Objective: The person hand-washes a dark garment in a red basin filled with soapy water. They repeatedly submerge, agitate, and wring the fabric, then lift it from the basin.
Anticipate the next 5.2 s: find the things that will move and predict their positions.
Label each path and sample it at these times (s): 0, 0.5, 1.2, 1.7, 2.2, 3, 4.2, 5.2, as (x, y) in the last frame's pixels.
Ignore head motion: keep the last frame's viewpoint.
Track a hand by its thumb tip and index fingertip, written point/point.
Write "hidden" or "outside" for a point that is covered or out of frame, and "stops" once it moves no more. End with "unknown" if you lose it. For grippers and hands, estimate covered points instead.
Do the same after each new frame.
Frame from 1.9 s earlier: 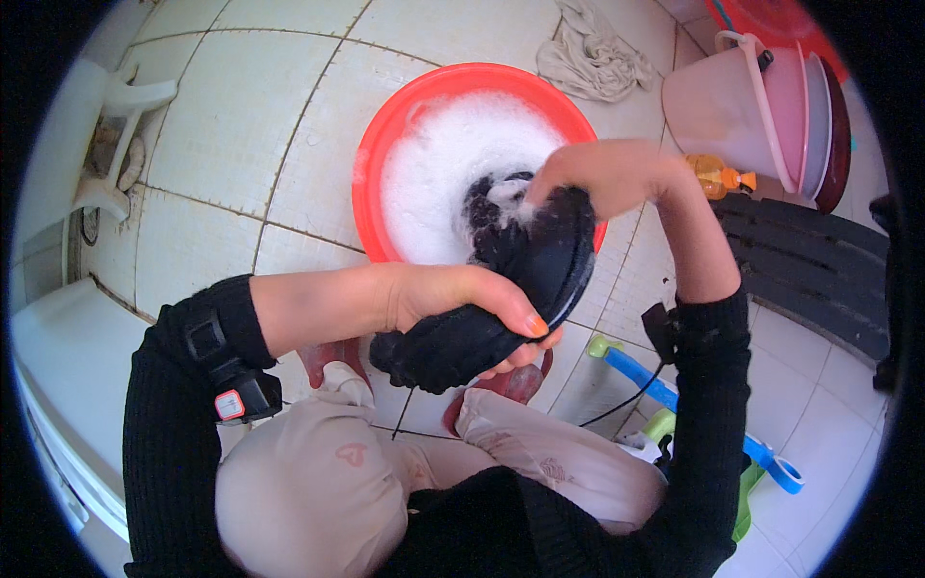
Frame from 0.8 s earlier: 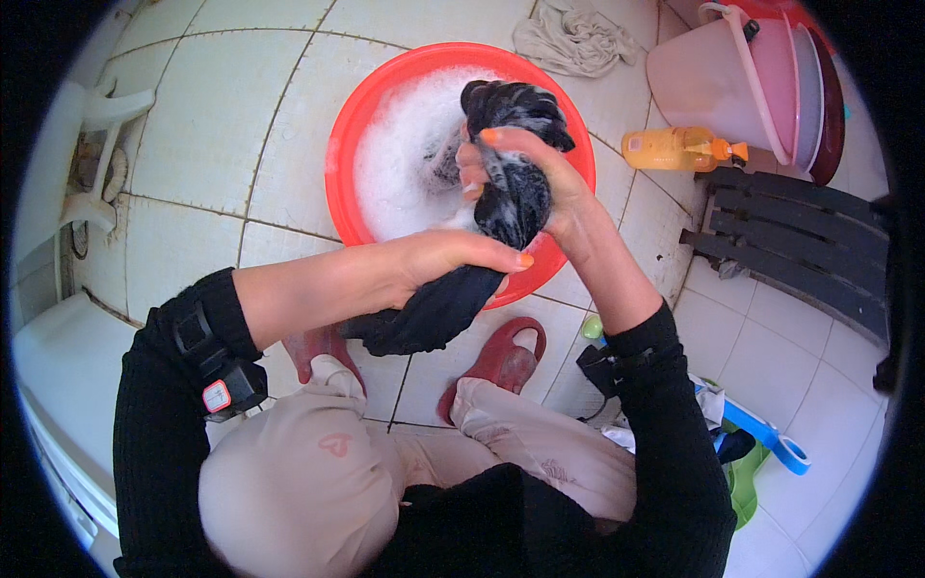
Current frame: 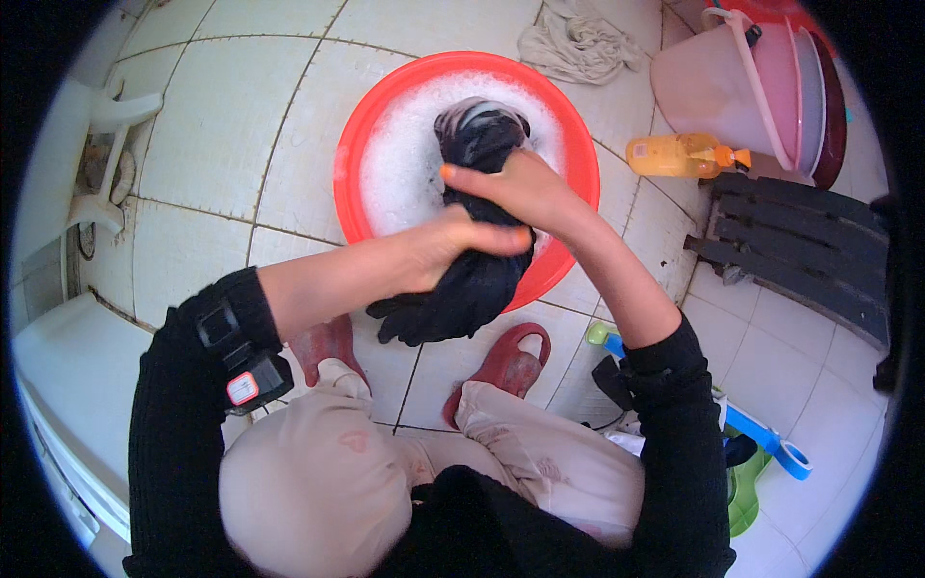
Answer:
black garment with pale stripes: (474, 231) (488, 256) (465, 246) (495, 261) (491, 235) (461, 246) (476, 239) (475, 236)
left hand: (518, 240)/(527, 239) (535, 224)/(548, 249) (487, 213)/(527, 246) (518, 284)/(521, 308) (538, 268)/(536, 260) (476, 176)/(509, 216) (492, 245)/(519, 276) (513, 250)/(515, 244)
right hand: (454, 179)/(478, 178) (500, 217)/(511, 156) (531, 157)/(526, 162) (560, 140)/(439, 144) (464, 188)/(470, 187) (475, 156)/(513, 212) (536, 127)/(460, 147) (451, 180)/(462, 165)

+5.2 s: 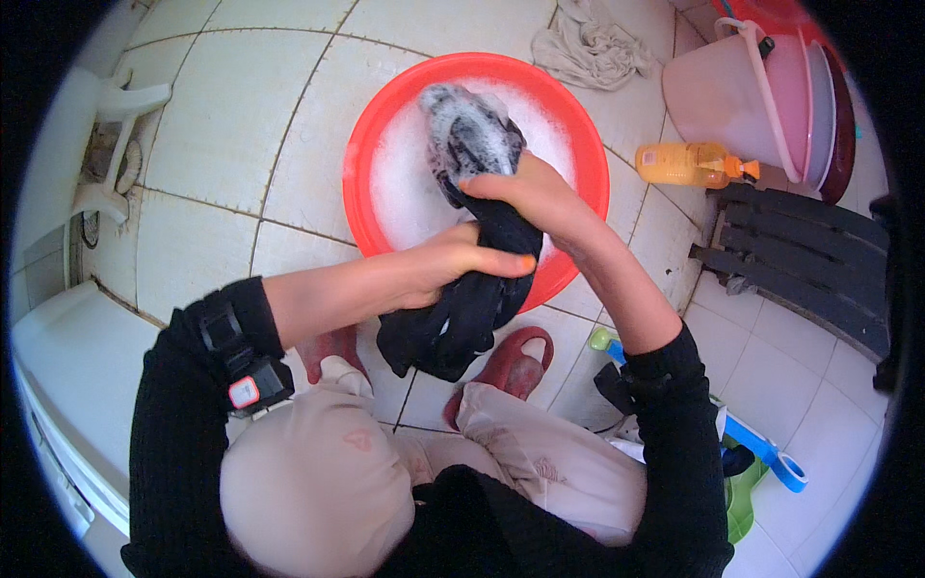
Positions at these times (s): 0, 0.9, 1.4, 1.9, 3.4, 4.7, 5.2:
black garment with pale stripes: (484, 238) (484, 218) (506, 222) (480, 237) (488, 238) (459, 264) (417, 177)
left hand: (522, 255)/(524, 248) (485, 224)/(515, 256) (541, 265)/(540, 245) (517, 252)/(502, 234) (530, 236)/(539, 238) (533, 215)/(516, 197) (446, 47)/(472, 68)
right hand: (461, 182)/(472, 167) (578, 136)/(471, 127) (496, 174)/(487, 150) (470, 177)/(495, 135) (572, 132)/(497, 114) (453, 145)/(475, 118) (432, 346)/(400, 306)

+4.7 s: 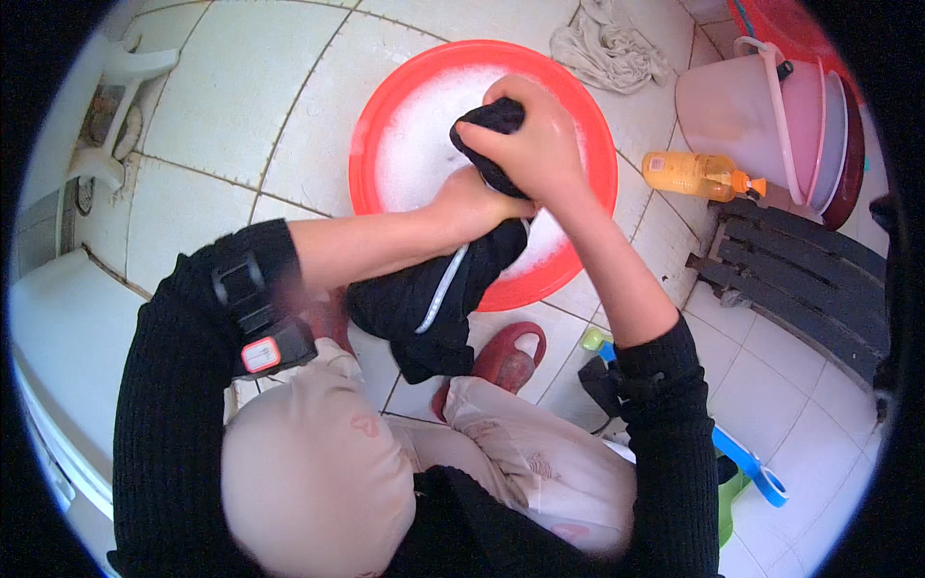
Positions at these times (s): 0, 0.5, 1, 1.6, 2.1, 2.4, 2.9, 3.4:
black garment with pale stripes: (462, 253) (433, 158) (167, 163) (223, 150) (266, 166) (304, 165) (321, 171) (253, 228)
red plastic basin: (483, 173) (483, 173) (483, 173) (483, 173) (483, 173) (485, 171) (485, 177) (526, 216)
left hand: (541, 209)/(524, 190) (485, 27)/(506, 52) unknown
right hand: (468, 130)/(492, 106) (429, 335)/(398, 291) (261, 224)/(244, 138) (230, 212)/(163, 202) (599, 198)/(613, 170) (602, 189)/(597, 189) (594, 189)/(594, 198) (661, 230)/(661, 246)

